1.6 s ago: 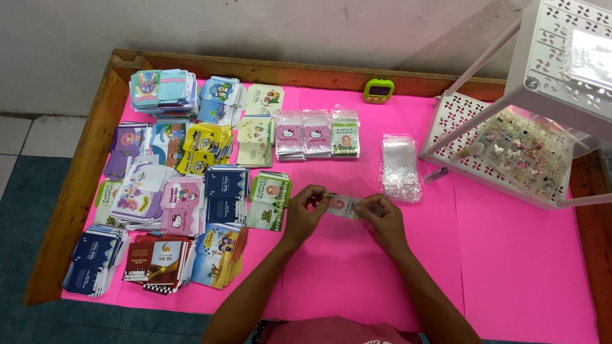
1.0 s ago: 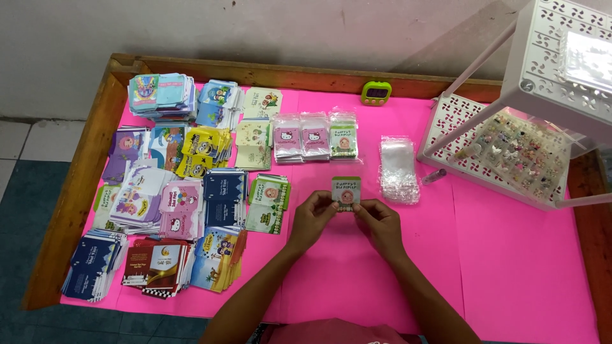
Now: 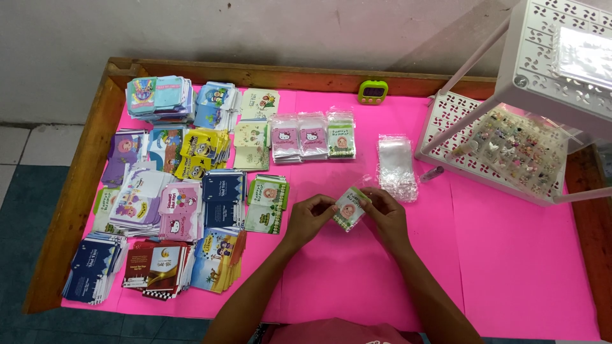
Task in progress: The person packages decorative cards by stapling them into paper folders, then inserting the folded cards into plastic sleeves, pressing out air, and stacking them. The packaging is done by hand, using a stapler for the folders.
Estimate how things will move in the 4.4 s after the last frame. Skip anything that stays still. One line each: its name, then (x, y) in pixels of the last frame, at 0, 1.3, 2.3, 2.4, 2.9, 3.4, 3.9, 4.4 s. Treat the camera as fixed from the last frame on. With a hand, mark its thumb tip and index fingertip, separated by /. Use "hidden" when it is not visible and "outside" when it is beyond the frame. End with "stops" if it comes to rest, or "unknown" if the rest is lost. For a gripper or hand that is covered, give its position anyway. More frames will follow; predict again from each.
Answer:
green card in clear plastic sleeve: (350, 208) (348, 215) (350, 200) (351, 198) (347, 190) (359, 208) (355, 204) (352, 205)
right hand: (356, 203)/(359, 191) (354, 206)/(359, 199) (356, 207)/(359, 204) (357, 205)/(361, 202) (358, 208)/(361, 196) (365, 200)/(375, 178) (365, 198)/(369, 190) (364, 201)/(369, 197)

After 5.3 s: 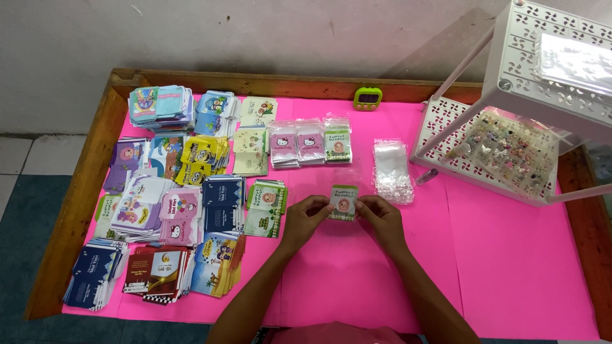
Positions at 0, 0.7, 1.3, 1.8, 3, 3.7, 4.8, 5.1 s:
green card in clear plastic sleeve: (343, 203) (349, 214) (349, 212) (346, 198) (345, 201) (343, 206) (343, 193) (342, 166)
left hand: (332, 208)/(332, 202) (334, 212)/(335, 209) (335, 214)/(336, 209) (334, 211)/(334, 208) (328, 203)/(323, 190) (329, 205)/(329, 202) (325, 202)/(324, 196) (328, 205)/(324, 196)
right hand: (356, 207)/(357, 202) (343, 214)/(347, 206) (350, 202)/(350, 206) (352, 207)/(353, 205) (355, 206)/(356, 201) (351, 206)/(359, 186) (351, 202)/(352, 200) (354, 176)/(356, 170)

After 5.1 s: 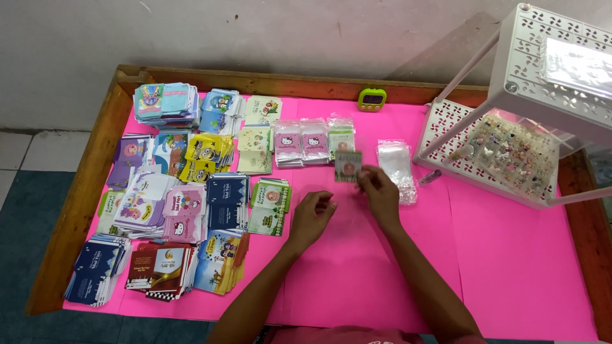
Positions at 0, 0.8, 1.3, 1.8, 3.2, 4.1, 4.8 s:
green card in clear plastic sleeve: (348, 166) (341, 145) (341, 145) (349, 144) stops
unfolded green card with white back: (268, 207) (268, 207) (268, 207) (268, 207) (285, 204) (284, 204) (289, 188)
left hand: (334, 204)/(330, 196) (336, 208)/(333, 199) (337, 209)/(334, 200) (304, 192)/(307, 186) (290, 180)/(290, 180) (291, 177)/(285, 178) (299, 181)/(300, 176)
right hand: (360, 176)/(362, 170) (354, 153)/(352, 149) (335, 162)/(346, 150) (350, 218)/(353, 205) (353, 216)/(357, 204) stops

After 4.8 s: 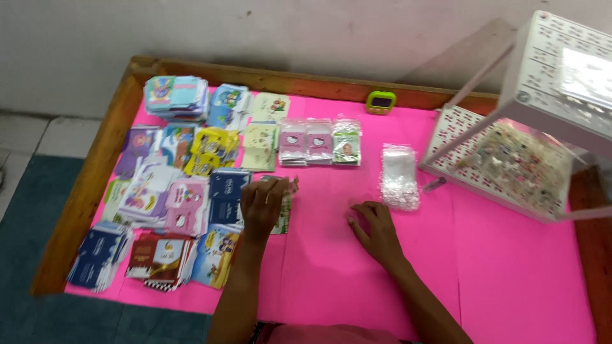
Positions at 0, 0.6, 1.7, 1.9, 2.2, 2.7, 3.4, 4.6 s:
unfolded green card with white back: (278, 190) (342, 207) (339, 206) stops
small purple stapler: (435, 184) (435, 184) (355, 243) (369, 233) (361, 238) (361, 213) (367, 221) (361, 212)
left hand: (289, 183)/(289, 178) (344, 227)/(349, 211) (339, 217)/(343, 209) stops
right hand: (348, 219)/(353, 208) (431, 186)/(443, 184) (345, 241)/(347, 232) (361, 230)/(365, 224) (352, 236)/(354, 229) (352, 211)/(357, 204) (359, 221)/(364, 214) (354, 210)/(358, 205)

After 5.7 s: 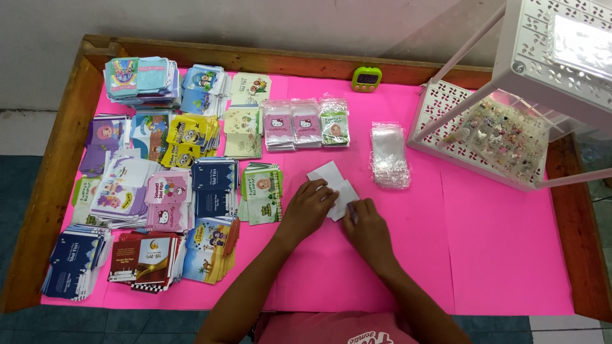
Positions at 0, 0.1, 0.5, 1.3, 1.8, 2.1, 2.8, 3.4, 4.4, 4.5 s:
small purple stapler: (353, 214) (340, 222) (361, 207) (350, 193) (351, 192) (341, 221) (346, 222) (352, 199) (360, 211) (355, 212)
right hand: (350, 213)/(353, 208) (338, 222)/(340, 216) (356, 208)/(361, 203) (345, 194)/(349, 189) (344, 191)/(350, 185) (341, 221)/(343, 216) (339, 225)/(342, 216) (347, 200)/(352, 194) (351, 211)/(357, 206) (349, 213)/(353, 207)

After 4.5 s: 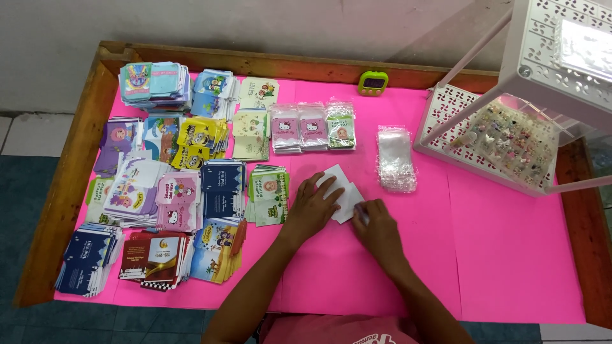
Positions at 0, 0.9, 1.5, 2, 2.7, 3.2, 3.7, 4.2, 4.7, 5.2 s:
small purple stapler: (362, 214) (363, 202) (360, 217) (364, 212) (353, 192) (350, 186) (342, 223) (387, 200) (440, 172) (438, 176)
right hand: (356, 215)/(361, 209) (357, 201)/(362, 197) (357, 218)/(361, 214) (359, 215)/(363, 207) (350, 191)/(354, 187) (348, 186)/(352, 183) (338, 226)/(341, 220) (378, 199)/(384, 193) (436, 173)/(445, 166) (434, 177)/(450, 167)

